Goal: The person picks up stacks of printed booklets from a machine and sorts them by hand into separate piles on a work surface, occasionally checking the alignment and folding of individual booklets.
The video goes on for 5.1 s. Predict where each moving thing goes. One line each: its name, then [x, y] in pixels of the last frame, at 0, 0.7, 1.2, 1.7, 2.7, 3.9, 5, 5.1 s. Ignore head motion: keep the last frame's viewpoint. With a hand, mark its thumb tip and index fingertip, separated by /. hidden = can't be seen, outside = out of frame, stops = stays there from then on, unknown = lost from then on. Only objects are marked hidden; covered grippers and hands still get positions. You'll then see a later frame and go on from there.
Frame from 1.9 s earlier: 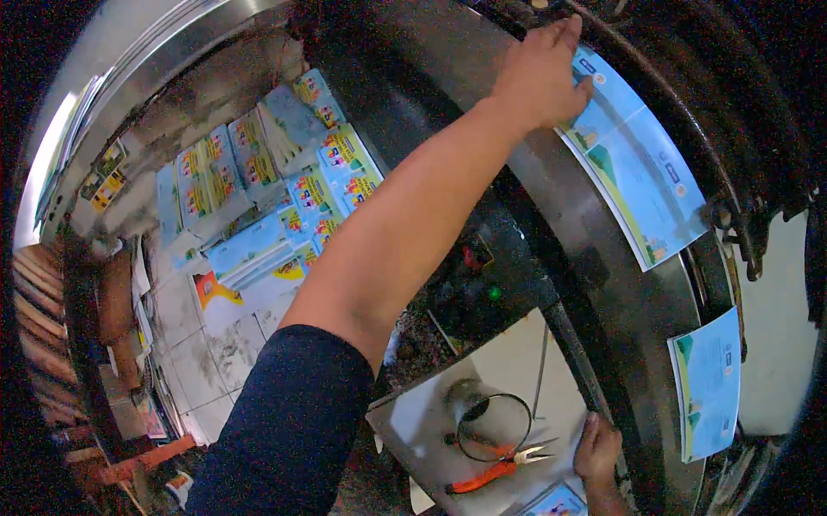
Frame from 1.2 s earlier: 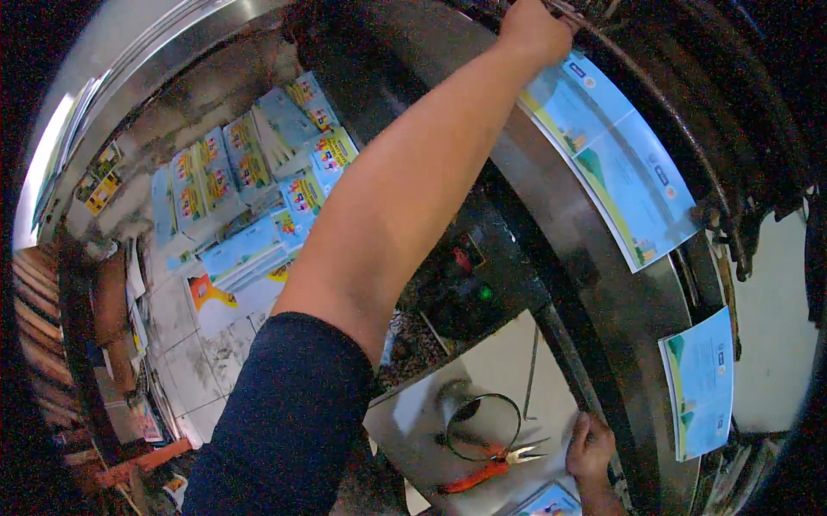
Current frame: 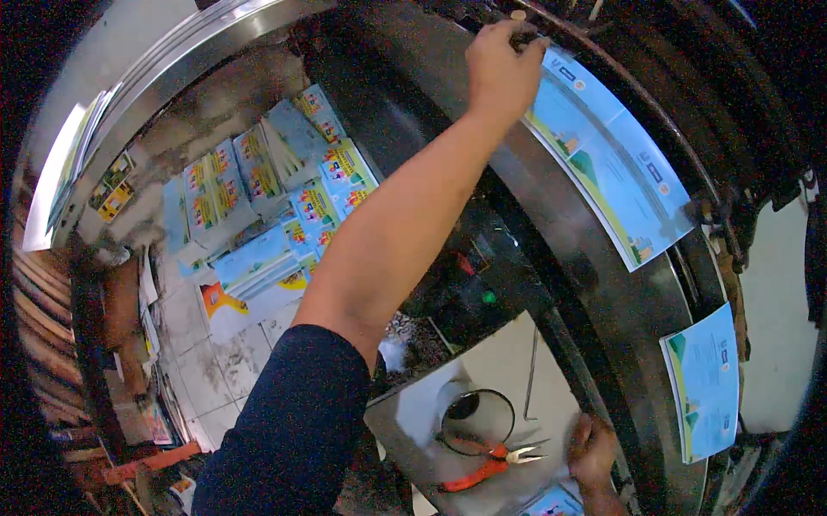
small dark metal machine part: [522, 40] [525, 57] [286, 309] outside [378, 239] hidden hidden hidden
left hand: [548, 47]/[529, 29] [544, 64]/[537, 53] [311, 349]/[269, 302] unknown
right hand: [586, 421]/[583, 428] [587, 420]/[584, 425] [598, 411]/[601, 402] outside outside/[651, 511] unknown

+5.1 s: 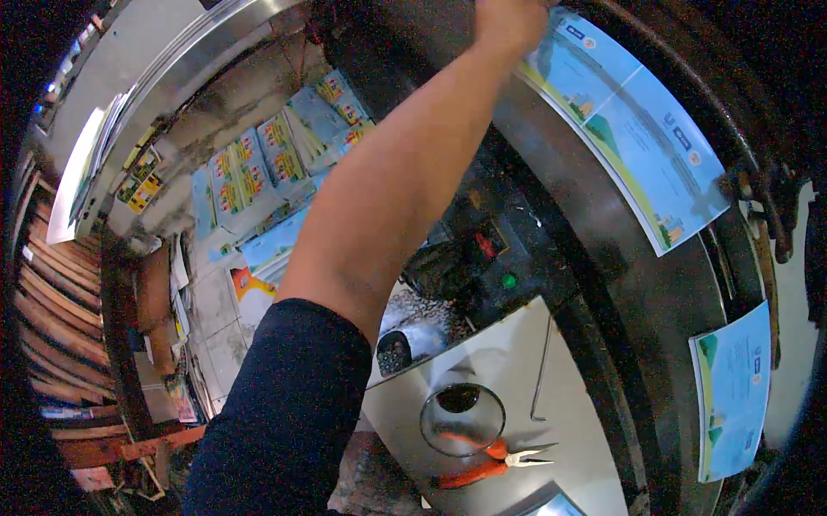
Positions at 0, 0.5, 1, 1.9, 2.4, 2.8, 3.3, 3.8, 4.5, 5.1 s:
light blue printed booklet: [629, 125] [629, 125] [629, 125] [622, 118] [615, 112] [611, 113] [539, 45] [496, 27] stops
left hand: outside outside outside [568, 39]/outside [549, 69]/[549, 79] [538, 75]/[525, 70] [470, 27]/[463, 25] [412, 26]/[412, 30] [475, 19]/[475, 22] [464, 29]/[465, 31]

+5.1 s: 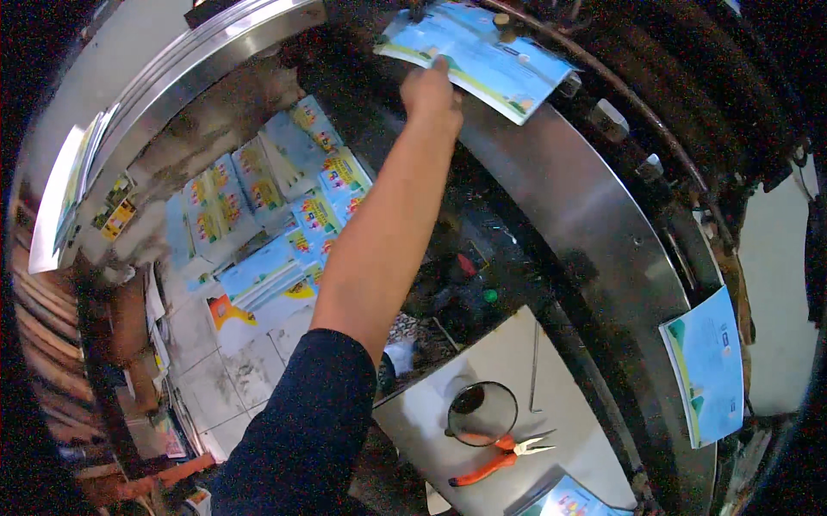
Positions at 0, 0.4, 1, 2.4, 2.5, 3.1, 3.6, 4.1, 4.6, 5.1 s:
light blue printed booklet: [478, 59] [452, 88] [183, 337] outside outside [707, 359] [582, 145] stops
light blue printed booklet: [706, 366] [706, 366] [706, 366] [706, 366] [706, 366] [706, 366] [539, 101] [492, 79] [116, 452] outside
left hand: [446, 63]/[446, 64] [434, 99]/[430, 95] [173, 389]/[159, 370] outside outside [511, 136]/[495, 142] [467, 59]/[463, 63] [402, 78]/[398, 79] [117, 414]/[109, 391] outside
right hand: [642, 504]/[650, 502] [642, 502]/[651, 499] [653, 508]/[658, 498] outside outside [680, 413]/[693, 384] [637, 497]/[646, 485] outside/[634, 514] outside outside

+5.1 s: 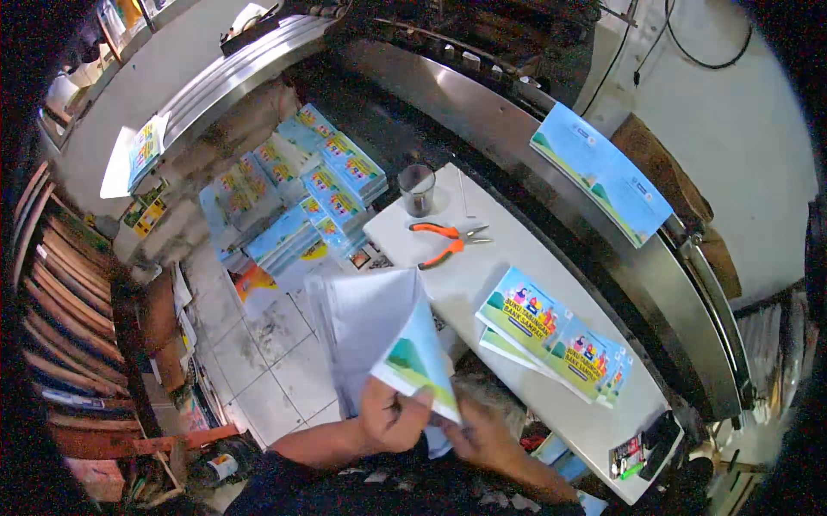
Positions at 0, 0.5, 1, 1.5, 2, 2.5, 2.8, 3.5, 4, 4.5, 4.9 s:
light blue printed booklet: [385, 348] [497, 361] [558, 344] [601, 164] [586, 163] stops
light blue printed booklet: [507, 350] [507, 350] [507, 350] [507, 350] [507, 350] [481, 377] [502, 369] [552, 347] [575, 339] [538, 346] [536, 349]
light blue printed booklet: [556, 335] [556, 335] [556, 335] [556, 335] [556, 335] [534, 350] [512, 344] [536, 353] [548, 344] hidden hidden
left hand: [421, 392]/[429, 380] [350, 284]/[337, 269] [378, 208]/[371, 201] [380, 204]/[376, 199] [368, 209]/[357, 204] [490, 402]/[492, 393] [493, 398]/[495, 398] [469, 325]/[471, 305] [491, 311]/[474, 257] [515, 408]/[522, 397] [516, 411]/[531, 395]
right hand: [430, 434]/[442, 387] [533, 405]/[548, 392] [618, 382]/[634, 368] [598, 190]/[601, 170] [524, 401]/[555, 342] [546, 372]/[563, 344] [542, 371]/[555, 354] [600, 407]/[654, 364] [585, 379]/[599, 372] [592, 353]/[580, 335] [585, 336]/[581, 308]

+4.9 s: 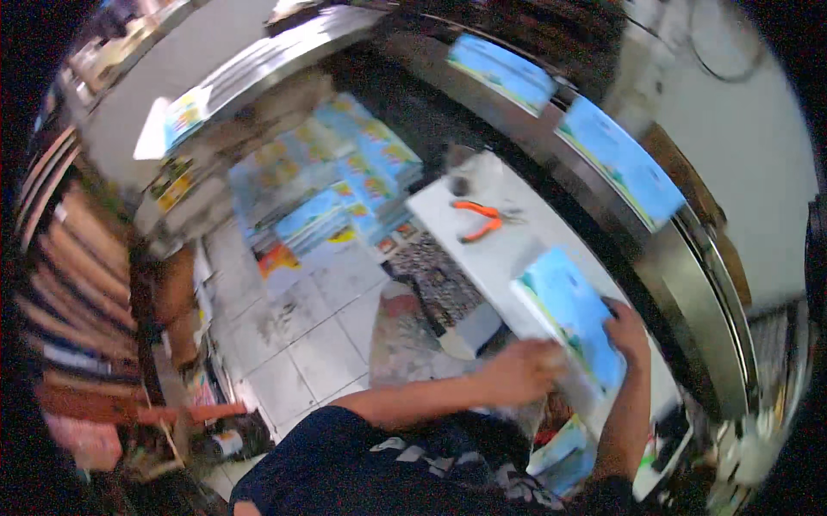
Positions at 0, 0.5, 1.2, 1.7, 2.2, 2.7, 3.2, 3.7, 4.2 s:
light blue printed booklet: [571, 322] [570, 326] [595, 307] [567, 286] [544, 287] [613, 256] [627, 162] [413, 36] [413, 36]
left hand: [543, 390]/[558, 375] [462, 323]/[456, 292] [529, 376]/[545, 352] [524, 374]/[545, 353] [538, 376]/[554, 355] [537, 382]/[555, 355] [517, 375]/[538, 348] [540, 389]/[558, 369] [530, 377]/[553, 354]
right hand: [610, 324]/[607, 298] [544, 374]/[564, 346] [599, 285]/[600, 274] [613, 300]/[614, 285] [622, 312]/[624, 297] [692, 277]/[699, 273] [620, 235]/[621, 214] [569, 373]/[571, 356] [614, 301]/[618, 290]

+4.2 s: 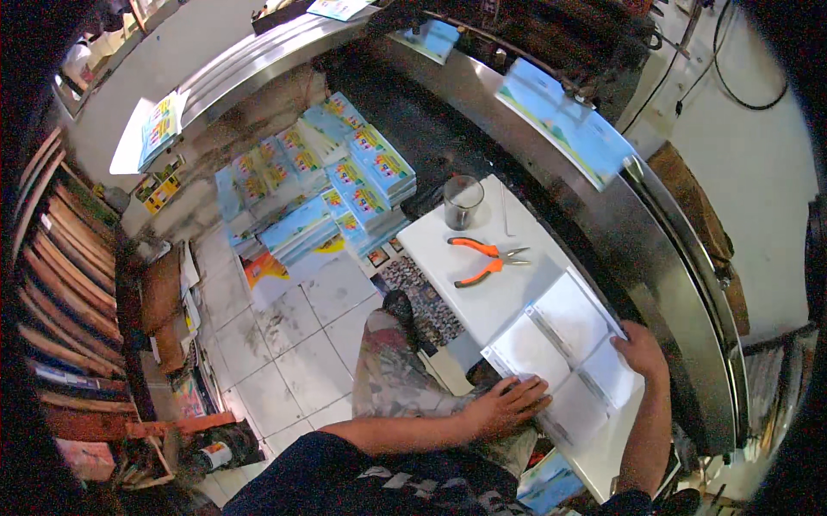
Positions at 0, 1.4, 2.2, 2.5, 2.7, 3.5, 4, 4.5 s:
light blue printed booklet: [569, 361] [535, 102] stops
light blue printed booklet: hidden [543, 377] [558, 360] [738, 213] [705, 122] [515, 86] stops
left hand: [521, 419]/[547, 397] [512, 423]/[526, 406] [510, 420]/[534, 401] [458, 401]/[466, 368] [417, 355]/[405, 323] [412, 340]/[396, 315] stops
right hand: [614, 342]/[619, 329] [542, 416]/[556, 388] [613, 354]/[615, 327] [773, 266]/[777, 242] [721, 194]/[724, 169] [584, 299]/[600, 288] stops

